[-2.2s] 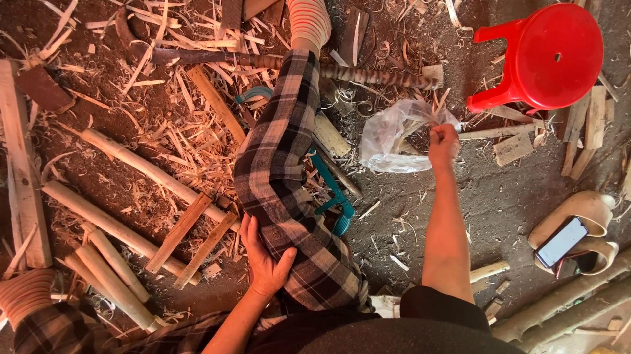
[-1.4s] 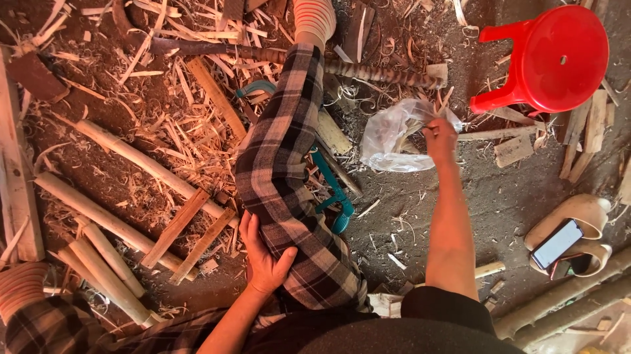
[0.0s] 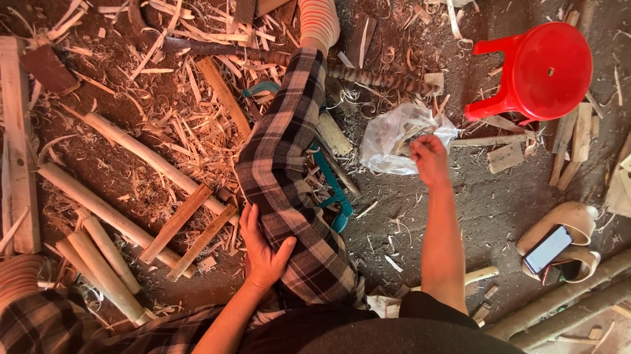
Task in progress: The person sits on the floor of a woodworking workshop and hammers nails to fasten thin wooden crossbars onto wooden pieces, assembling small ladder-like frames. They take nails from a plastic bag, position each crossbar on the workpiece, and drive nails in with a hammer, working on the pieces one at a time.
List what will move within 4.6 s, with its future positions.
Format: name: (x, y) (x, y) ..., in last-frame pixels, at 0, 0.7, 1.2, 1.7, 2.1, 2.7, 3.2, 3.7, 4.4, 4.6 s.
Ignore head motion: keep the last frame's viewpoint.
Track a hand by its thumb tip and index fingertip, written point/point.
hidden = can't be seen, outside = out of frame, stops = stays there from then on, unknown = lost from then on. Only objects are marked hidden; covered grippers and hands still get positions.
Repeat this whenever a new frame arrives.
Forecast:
claw hammer with dark handle: hidden (244, 190) (244, 190) (244, 190) (255, 186) (251, 188) (254, 180) (245, 184) (205, 218) (184, 252)
small metal nails: (415, 146) (231, 262) (192, 277) hidden hidden hidden (191, 268) (192, 263) (187, 267) (184, 268)
left hand: (296, 238)/(257, 205) (222, 279)/(221, 270) (195, 261)/(201, 255) (196, 261)/(196, 260) (211, 269)/(215, 267) (213, 257)/(215, 256) (193, 269)/(191, 270) (194, 264)/(192, 265) (189, 268)/(186, 270) (186, 269)/(183, 271)
right hand: (416, 143)/(420, 139) (248, 258)/(248, 253) (187, 289)/(182, 284) (263, 195)/(281, 175) (265, 187)/(280, 167) (261, 189)/(276, 169) (264, 184)/(280, 166) (262, 183)/(265, 175) (233, 209)/(234, 199) (216, 238)/(211, 226)

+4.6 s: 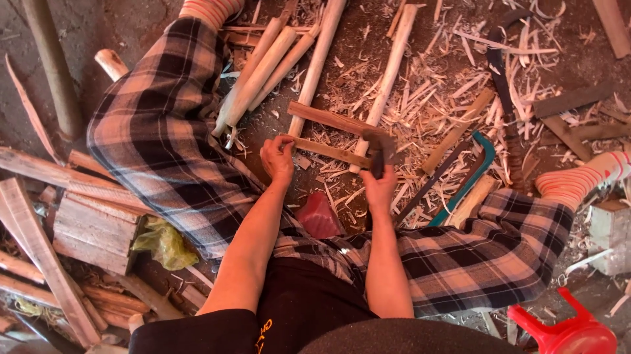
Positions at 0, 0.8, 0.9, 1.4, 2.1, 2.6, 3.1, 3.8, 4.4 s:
claw hammer with dark handle: (378, 163) (304, 161) (303, 161) (301, 158) (310, 154) stops
right hand: (360, 171)/(370, 163) (306, 169)/(311, 163) (306, 167)/(311, 163) (306, 165)/(312, 162) (315, 160)/(321, 159) (311, 159)/(319, 156) (306, 161)/(313, 154) (313, 159)/(319, 154) (313, 162)/(319, 145)

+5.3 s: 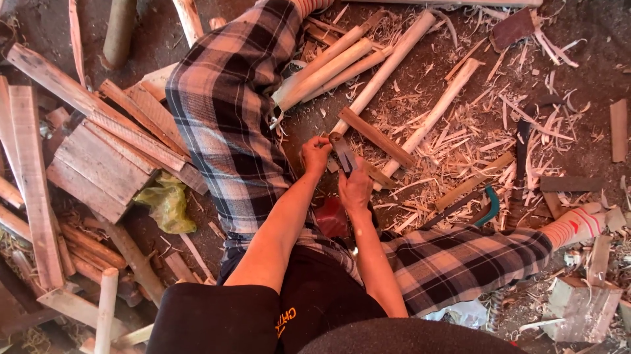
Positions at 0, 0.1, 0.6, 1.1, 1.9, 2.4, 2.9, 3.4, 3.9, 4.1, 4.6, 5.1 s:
claw hammer with dark handle: (346, 162) (345, 162) (347, 161) (354, 157) (354, 160) (347, 157) (379, 156) (428, 171) (431, 177) (430, 181) stops
left hand: (329, 147)/(328, 143) (328, 147)/(327, 143) (322, 134)/(321, 136) (323, 132)/(322, 136) (324, 133)/(324, 138) (325, 134)/(324, 138) (325, 131)/(324, 136) (324, 128)/(323, 133) (325, 132)/(318, 135) (314, 130)/(314, 125) (341, 142)/(337, 131) (366, 174)/(366, 172)
right hand: (343, 169)/(353, 156) (342, 171)/(354, 156) (343, 170)/(351, 163) (348, 165)/(356, 156) (344, 165)/(352, 158) (341, 167)/(350, 157) (364, 163)/(377, 153) (412, 171)/(421, 173) (416, 177)/(424, 181) (416, 181)/(423, 183) (413, 181)/(419, 184) (419, 178)/(418, 185)

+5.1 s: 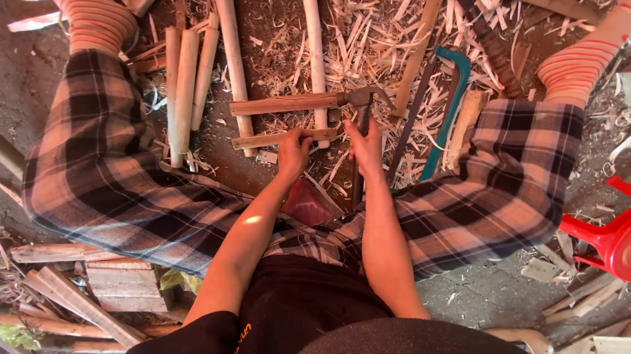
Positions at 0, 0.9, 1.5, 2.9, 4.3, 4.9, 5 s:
claw hammer with dark handle: (362, 119) (351, 144) (356, 147) (345, 154) (335, 158) (353, 149) (352, 149)
wide reddish-brown wooden crossbar: (286, 103) (286, 103) (286, 103) (286, 103) (286, 103) (261, 127) (261, 130)
left hand: (312, 139)/(311, 136) (313, 142)/(313, 142) (309, 145)/(308, 145) (308, 147)/(306, 149) (308, 145)/(305, 146) (285, 135)/(281, 121) (278, 136)/(277, 117)
right hand: (348, 121)/(354, 127) (344, 150)/(349, 149) (344, 151)/(353, 150) (334, 161)/(340, 160) (331, 166)/(335, 161) (344, 152)/(349, 153) (346, 150)/(350, 154)

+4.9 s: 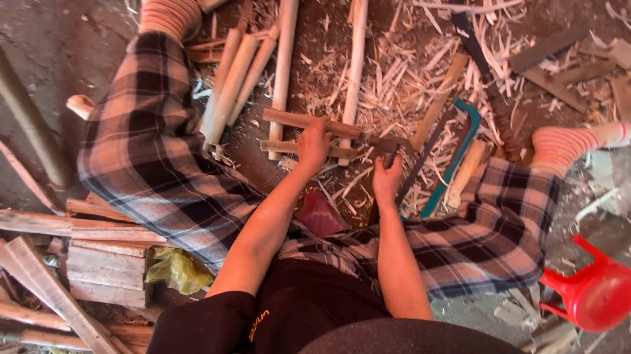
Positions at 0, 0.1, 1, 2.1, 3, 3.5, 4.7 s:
claw hammer with dark handle: (388, 157) (388, 157) (387, 154) (386, 154) (383, 150) (371, 143) (366, 143)
wide reddish-brown wooden crossbar: (312, 123) (311, 125) (318, 122) (321, 121) (323, 117) (318, 116) (315, 117)
left hand: (330, 135)/(328, 122) (322, 135)/(325, 118) (327, 127)/(328, 118) (352, 128)/(352, 127) (355, 126)/(354, 125) (352, 127)/(352, 126) (351, 130)/(349, 129)
right hand: (379, 159)/(384, 160) (382, 158)/(385, 162) (380, 153)/(382, 158) (378, 153)/(382, 155) (373, 150)/(378, 150) (362, 144)/(368, 140) (359, 147)/(371, 135)

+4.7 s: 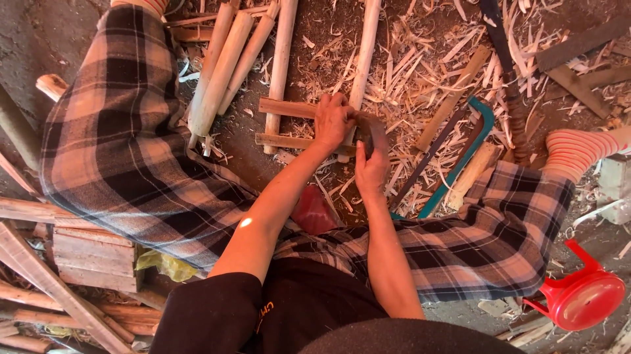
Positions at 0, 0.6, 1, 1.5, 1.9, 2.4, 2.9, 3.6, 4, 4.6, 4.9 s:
claw hammer with dark handle: (369, 140) (368, 140) (367, 139) (378, 145) (379, 146) (369, 142) (381, 147) (430, 173) (430, 173) hidden hidden
wide reddish-brown wooden crossbar: (312, 111) (310, 110) (310, 110) (314, 111) (315, 112) (313, 114) (312, 118) (323, 115) (330, 107) stops
left hand: (353, 121)/(351, 119) (352, 119)/(350, 118) (350, 119)/(350, 114) (346, 117)/(347, 109) (346, 117)/(346, 109) (344, 119)/(345, 111) (341, 122)/(342, 113) (345, 126)/(351, 111) (343, 119)/(355, 101) stops
right hand: (361, 142)/(375, 129) (359, 142)/(367, 133) (357, 142)/(367, 132) (363, 139)/(376, 130) (365, 142)/(374, 137) (363, 140)/(367, 138) (368, 146)/(383, 138) (525, 219)/(529, 213) (502, 275)/(504, 273) (487, 259)/(488, 258) (482, 254)/(485, 256)

